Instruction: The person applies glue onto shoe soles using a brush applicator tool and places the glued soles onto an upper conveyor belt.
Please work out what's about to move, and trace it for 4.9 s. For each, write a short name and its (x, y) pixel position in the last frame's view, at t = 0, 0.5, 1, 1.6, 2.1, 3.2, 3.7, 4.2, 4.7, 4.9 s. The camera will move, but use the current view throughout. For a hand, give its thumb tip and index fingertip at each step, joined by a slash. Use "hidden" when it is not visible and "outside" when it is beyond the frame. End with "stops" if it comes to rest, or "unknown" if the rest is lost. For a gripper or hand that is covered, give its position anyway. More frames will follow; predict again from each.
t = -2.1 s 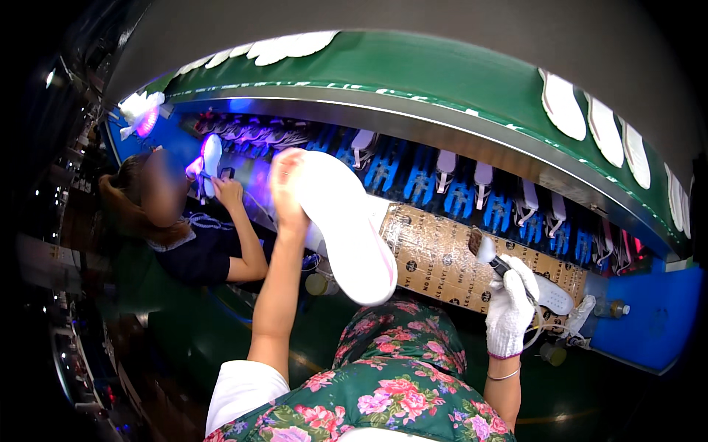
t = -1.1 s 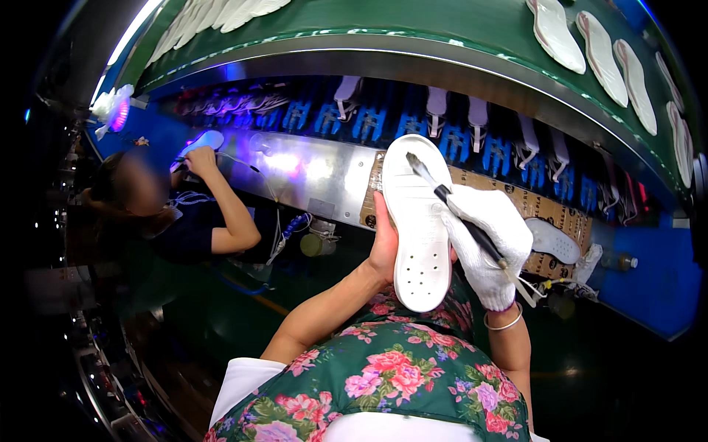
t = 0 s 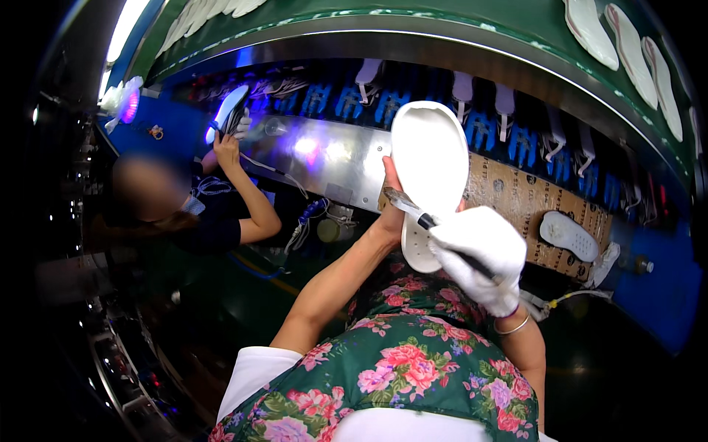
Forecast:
black-handled glue brush: (425, 220) (425, 221) (426, 232) (412, 240) (410, 249) (467, 211) (476, 197) (460, 186) (479, 177) (448, 191)
white and pink shoe sole: (428, 182) (404, 158) (405, 150) (455, 171) (450, 204) (452, 195) (455, 181) (463, 170) (450, 169) (439, 151)
left hand: (373, 154)/(449, 154) (352, 146)/(444, 170) (350, 127)/(439, 138) (434, 124)/(482, 167) (480, 176)/(465, 191) (432, 171)/(462, 170) (410, 173)/(474, 165) (430, 185)/(485, 187) (410, 165)/(476, 160) (401, 158)/(471, 156)
right hand: (444, 241)/(443, 228) (434, 252)/(428, 238) (434, 258)/(432, 247) (423, 268)/(417, 257) (425, 269)/(423, 255) (480, 229)/(485, 214) (482, 228)/(493, 214) (467, 226)/(474, 201) (471, 217)/(477, 198) (460, 221)/(465, 204)

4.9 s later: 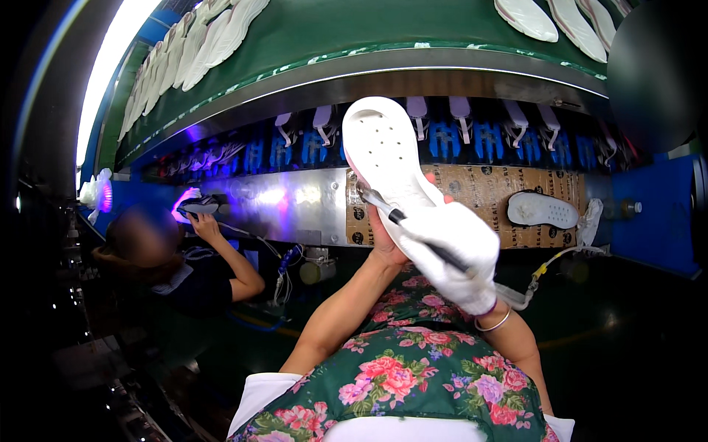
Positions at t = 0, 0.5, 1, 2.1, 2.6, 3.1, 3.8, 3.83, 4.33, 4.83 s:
black-handled glue brush: (396, 215) (399, 221) (403, 243) (395, 270) (391, 255) (437, 198) (491, 243) (489, 241) (448, 238) (428, 232)
white and pink shoe sole: (391, 177) (373, 169) (378, 166) (447, 200) (439, 171) (415, 173) (376, 160) (381, 146) hidden hidden
left hand: (357, 193)/(422, 172) (337, 181)/(408, 162) (330, 179)/(410, 162) (362, 178)/(439, 180) (356, 163)/(436, 157) (364, 157)/(419, 155) (285, 210)/(408, 141) (284, 191)/(414, 124) (425, 3)/(468, 10) (235, 78)/(223, 74)
right hand: (417, 239)/(415, 224) (412, 249)/(404, 237) (417, 268)/(413, 252) (412, 290)/(410, 278) (410, 272)/(408, 258) (452, 212)/(452, 196) (503, 254)/(502, 237) (501, 251)/(501, 234) (458, 245)/(459, 231) (440, 237)/(439, 224)

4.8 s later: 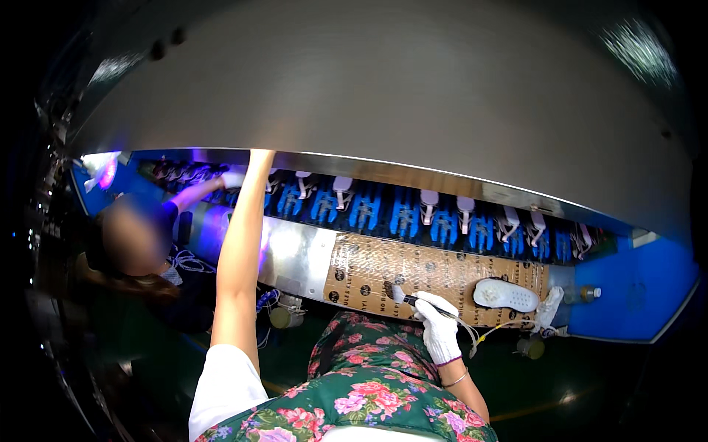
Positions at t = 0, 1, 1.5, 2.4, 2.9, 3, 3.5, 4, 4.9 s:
black-handled glue brush: (409, 299) (382, 292) (403, 261) (373, 286) (354, 308) (361, 296) (349, 319) (355, 313) (351, 323)
white and pink shoe sole: hidden (363, 313) (382, 291) (370, 275) (349, 258) (345, 256) (346, 254) (375, 260) (379, 289)
left hand: (281, 120)/(271, 111) (351, 278)/(389, 283) (340, 266)/(406, 266) (322, 253)/(387, 248) (299, 240)/(371, 250) (297, 240)/(368, 248) (294, 229)/(363, 240) (344, 221)/(401, 250) (411, 274)/(399, 275)
right hand: (420, 305)/(420, 294) (392, 305)/(395, 289) (408, 284)/(410, 268) (380, 315)/(376, 304) (372, 323)/(366, 312) (367, 321)/(359, 313) (365, 337)/(360, 328) stops

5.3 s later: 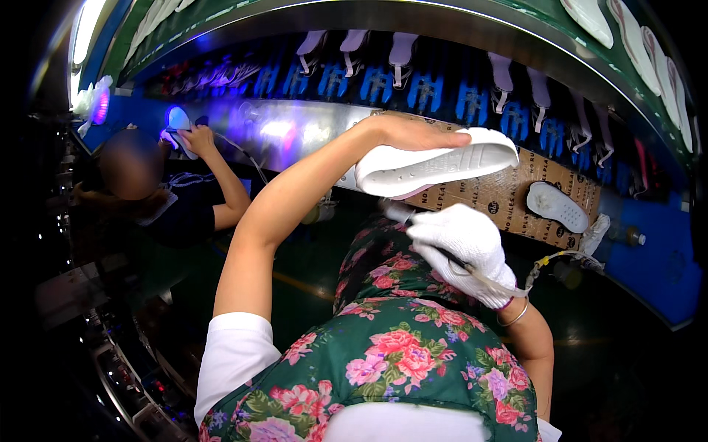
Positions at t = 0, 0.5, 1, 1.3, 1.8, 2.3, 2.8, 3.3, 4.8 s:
black-handled glue brush: (412, 220) (467, 172) (461, 193) (478, 173) (475, 169) (447, 176) (461, 172) (432, 199) (421, 230)
white and pink shoe sole: (437, 164) (435, 173) (434, 166) (443, 171) (438, 164) (436, 147) (420, 133) (417, 114) (494, 148)
left hand: (472, 151)/(449, 149) (433, 155)/(452, 154) (392, 178)/(453, 146) (402, 163)/(469, 154) (408, 164)/(469, 158) (413, 161)/(464, 154) (379, 132)/(454, 124) (369, 118)/(457, 114) (411, 103)/(482, 132)
right hand: (422, 244)/(419, 234) (476, 191)/(481, 174) (470, 220)/(474, 202) (479, 208)/(489, 189) (473, 209)/(486, 183) (452, 211)/(458, 192) (463, 206)/(472, 190) (436, 227)/(435, 212) (434, 256)/(436, 241)

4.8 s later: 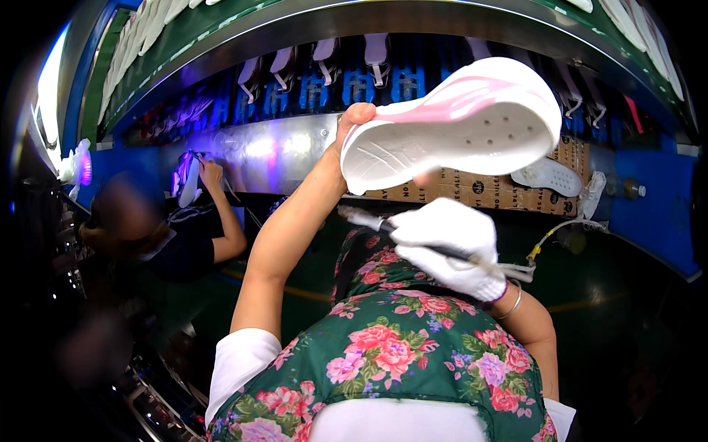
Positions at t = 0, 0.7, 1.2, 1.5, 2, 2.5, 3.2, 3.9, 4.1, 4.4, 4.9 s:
black-handled glue brush: (386, 227) (393, 186) (427, 150) (413, 156) (447, 170) (434, 178) (422, 187) (426, 175) (463, 172) (384, 201) (410, 190)
white and pink shoe sole: (454, 129) (420, 98) (397, 126) (384, 123) outside stops
white and pink shoe sole: outside outside outside outside hidden hidden hidden (228, 20) (224, 112) (344, 217) (382, 205)
left hand: (355, 104)/(439, 115) (336, 88)/(427, 89) (353, 114)/(408, 111) (337, 112)/(398, 108) outside outside (235, 9)/(225, 5) (192, 82)/(185, 79) (148, 157)/(143, 150) (301, 141)/(315, 122) (328, 173)/(414, 185)
right hand: (405, 250)/(402, 235) (406, 214)/(406, 195) (443, 171)/(444, 153) (431, 182)/(429, 165) (456, 181)/(459, 165) (443, 189)/(446, 174) (432, 195)/(432, 183) (439, 186)/(437, 169) (481, 188)/(478, 165) (407, 226)/(404, 197) (428, 208)/(430, 188)

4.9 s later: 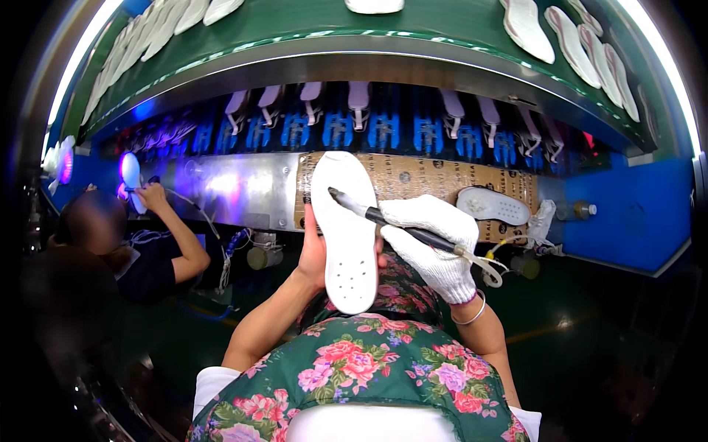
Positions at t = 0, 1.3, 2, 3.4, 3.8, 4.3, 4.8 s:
black-handled glue brush: (374, 214) (358, 214) (339, 230) (334, 242) (346, 253) (383, 206) (376, 216)
white and pink shoe sole: (347, 232) (334, 195) (308, 170) (363, 200) (362, 188) (363, 203) (367, 194)
left hand: (298, 203)/(376, 216) (277, 181)/(352, 169) (259, 163)/(336, 161) (379, 170)/(375, 181) (359, 142)/(372, 159) (364, 208)/(376, 201) (306, 213)/(359, 192)
right hand: (390, 230)/(392, 212) (372, 237)/(369, 222) (349, 256)/(340, 246) (347, 266)/(340, 258) (364, 270)/(360, 254) (392, 224)/(393, 206) (387, 239)/(391, 223)

